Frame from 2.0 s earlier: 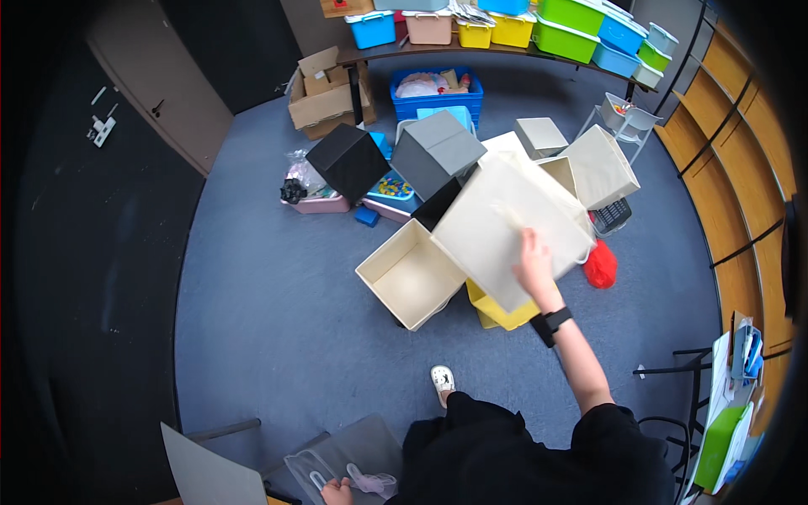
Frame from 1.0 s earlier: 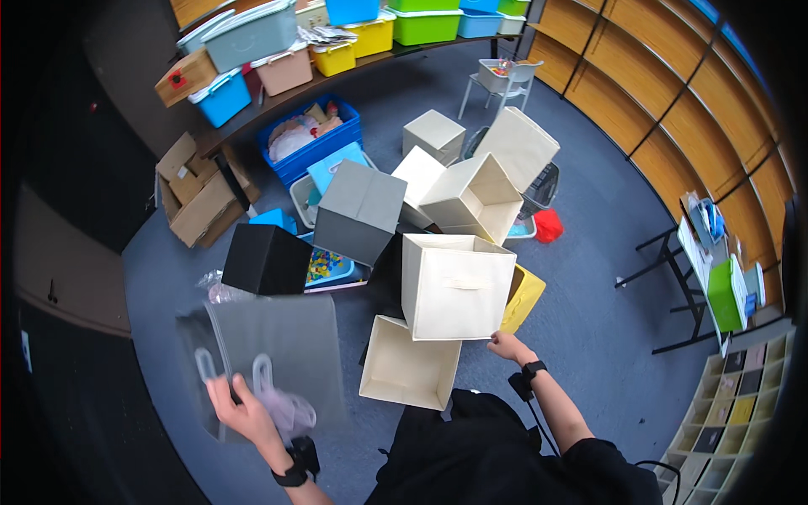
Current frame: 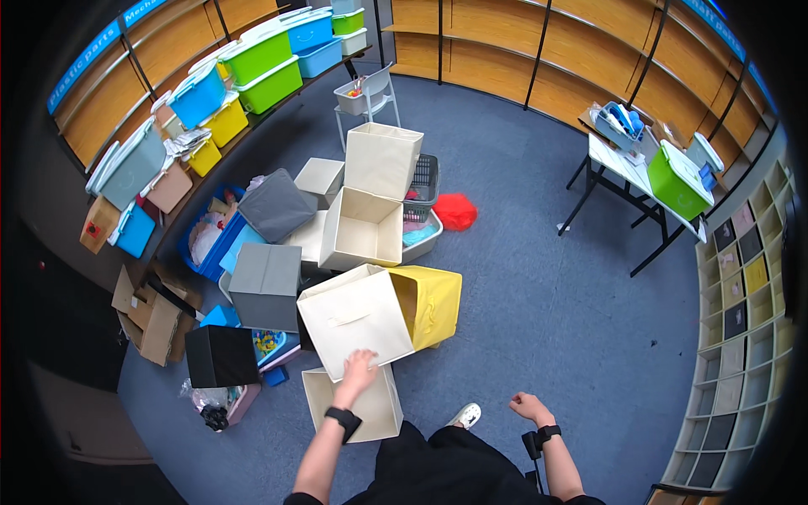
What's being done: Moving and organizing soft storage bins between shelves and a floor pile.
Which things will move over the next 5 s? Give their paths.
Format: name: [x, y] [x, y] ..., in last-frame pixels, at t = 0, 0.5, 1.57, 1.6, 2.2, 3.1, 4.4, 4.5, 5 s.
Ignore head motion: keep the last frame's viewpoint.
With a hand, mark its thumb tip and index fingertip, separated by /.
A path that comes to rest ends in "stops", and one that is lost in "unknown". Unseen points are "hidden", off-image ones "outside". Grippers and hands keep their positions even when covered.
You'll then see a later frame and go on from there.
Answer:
left hand: [376, 369]/[375, 356] [469, 403]/[469, 395] [619, 287]/[619, 288] [623, 288]/[623, 289] [672, 287]/[671, 288] [704, 274]/[702, 275] [694, 227]/[690, 227] [705, 223]/[701, 223] [740, 227]/[740, 228]
right hand: [511, 404]/[516, 398] [578, 404]/[580, 401] [647, 401]/[644, 402] [646, 404]/[642, 406] [693, 368]/[690, 370] [720, 335]/[718, 338] [743, 274]/[741, 277] [748, 273]/[747, 275] [758, 275]/[760, 276]

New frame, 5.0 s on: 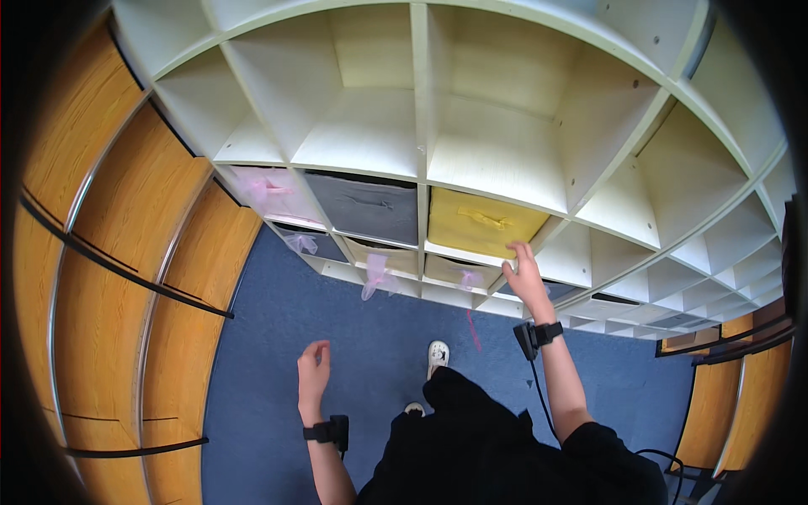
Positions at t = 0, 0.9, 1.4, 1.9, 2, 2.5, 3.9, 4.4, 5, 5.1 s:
yellow fabric bin with pink wrapping inside: [482, 225] [477, 231] [488, 259] [478, 315] [477, 339] [546, 483] outside outside outside outside
gray fabric bin with plastic packets inside: [366, 208] [365, 211] [352, 244] [353, 239] [364, 251] [440, 324] [608, 414] [640, 451] outside outside
left hand: [326, 348]/[328, 342] [374, 237]/[370, 239] [356, 313]/[357, 315] [349, 306]/[349, 310] [362, 299]/[362, 306] [435, 299]/[440, 303] [618, 386]/[618, 386] [654, 428]/[653, 429] [645, 489]/[641, 490] outside
right hand: [507, 263]/[511, 245] [478, 252]/[482, 252] [465, 315]/[470, 320] [463, 390]/[467, 386] [466, 421]/[469, 420] [518, 490]/[517, 493] outside outside outside outside

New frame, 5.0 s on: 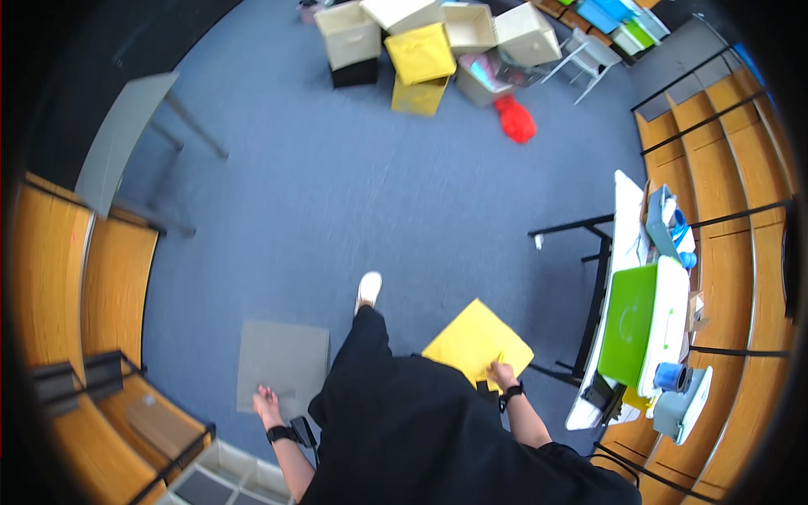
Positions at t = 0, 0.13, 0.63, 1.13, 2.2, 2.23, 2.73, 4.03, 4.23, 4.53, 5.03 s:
yellow fabric bin with pink wrapping inside: [477, 343] [485, 333] [487, 275] [516, 210] outside outside [466, 29] [493, 11] [491, 27] [500, 49] hidden
gray fabric bin with plastic packets inside: [283, 366] [277, 333] [294, 218] [336, 136] [419, 86] [419, 83] outside outside outside hidden hidden
left hand: [257, 392]/[259, 385] [255, 356]/[256, 349] [265, 223]/[267, 222] [299, 116]/[304, 125] [420, 88]/[421, 90] [421, 84]/[422, 85] outside [486, 14]/[484, 4] [473, 23]/[483, 16] [473, 24]/[475, 17] [555, 101]/[568, 104]
right hand: [493, 363]/[490, 364] [496, 347]/[496, 349] [489, 297]/[487, 301] [520, 218]/[523, 222] outside outside [493, 47]/[488, 47] [504, 55]/[507, 63] [505, 59]/[506, 64] [527, 82]/[524, 85] [467, 207]/[461, 207]

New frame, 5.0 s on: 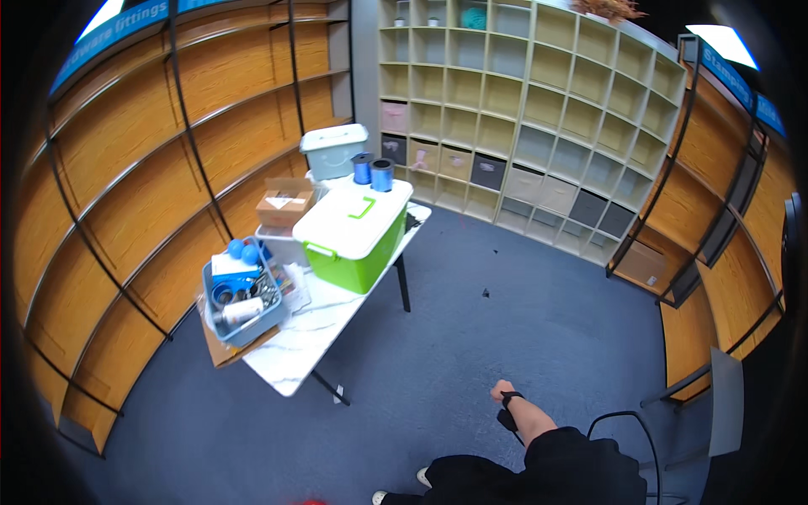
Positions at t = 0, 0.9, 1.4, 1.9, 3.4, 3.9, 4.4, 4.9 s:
left hand: outside [353, 389]/[355, 384] [428, 319]/[428, 319] [438, 286]/[434, 290] [432, 194]/[433, 200] [410, 159]/[407, 163] [395, 156]/[393, 162] [393, 139]/[393, 139]
right hand: [493, 390]/[495, 393] [487, 464]/[486, 469] [523, 418]/[522, 423] [522, 290]/[521, 293] [485, 173]/[484, 176] [460, 158]/[460, 158] [420, 135]/[419, 133] [400, 120]/[398, 116]

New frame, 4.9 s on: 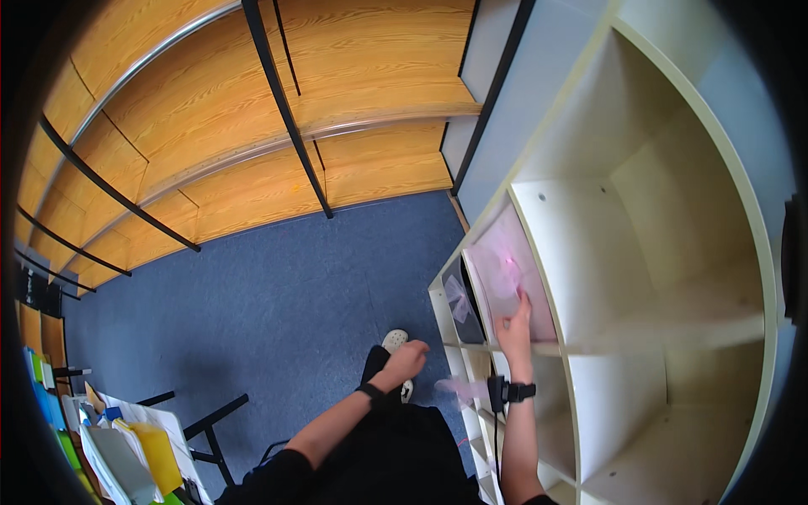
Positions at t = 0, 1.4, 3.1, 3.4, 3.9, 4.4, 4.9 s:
pink fabric bin with bow: [510, 275] [525, 303] [267, 378] [238, 371] [229, 395] [269, 436] [287, 504]
dark gray fabric bin with bow and pink tulle: [461, 303] [457, 292] [281, 486] outside outside outside outside
left hand: [423, 355]/[427, 349] [471, 306]/[457, 297] [297, 488]/[296, 480] outside/[301, 502] outside outside outside
right hand: [503, 317]/[522, 291] [506, 328]/[515, 331] [286, 376]/[279, 355] [239, 374]/[241, 361] [227, 392]/[231, 389] [264, 432]/[265, 429] outside/[296, 503]

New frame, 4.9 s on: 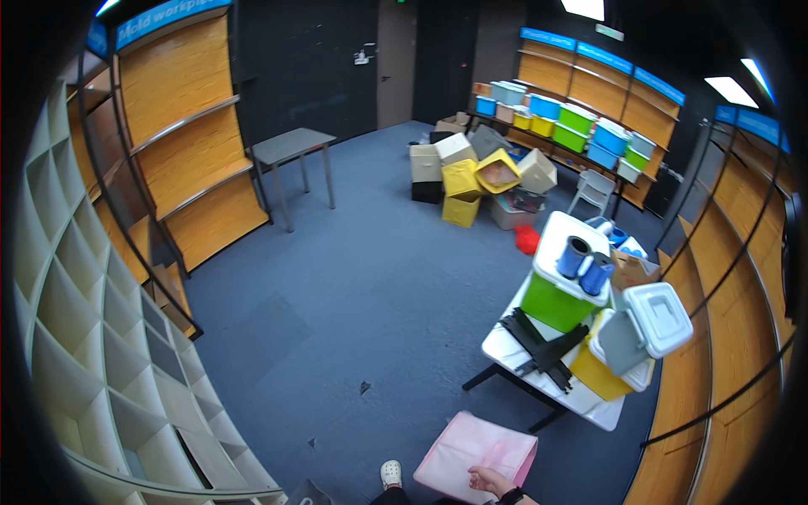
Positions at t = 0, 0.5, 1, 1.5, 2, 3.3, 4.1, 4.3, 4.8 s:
pink fabric bin with bow: [476, 460] [407, 371] [399, 310] [421, 276] [430, 235] [497, 165] [518, 147] stops
dark gray fabric bin with bow and pink tulle: [309, 495] [292, 446] [288, 352] [296, 277] [312, 226] [416, 164] [442, 154] [450, 133] [484, 96]
left hand: [311, 476]/[318, 475] [292, 439]/[300, 439] [292, 337]/[298, 339] [302, 275]/[306, 278] [315, 233]/[318, 237] [416, 164]/[417, 167] [433, 150]/[433, 152] [442, 126]/[442, 127] [473, 99]/[473, 100]
right hand: [468, 471]/[472, 474] [426, 395]/[426, 398] [403, 323]/[405, 325] [437, 286]/[436, 289] [433, 260]/[431, 263] [507, 179]/[507, 180] [514, 161]/[515, 159] [514, 163]/[515, 160] [527, 162]/[536, 160]

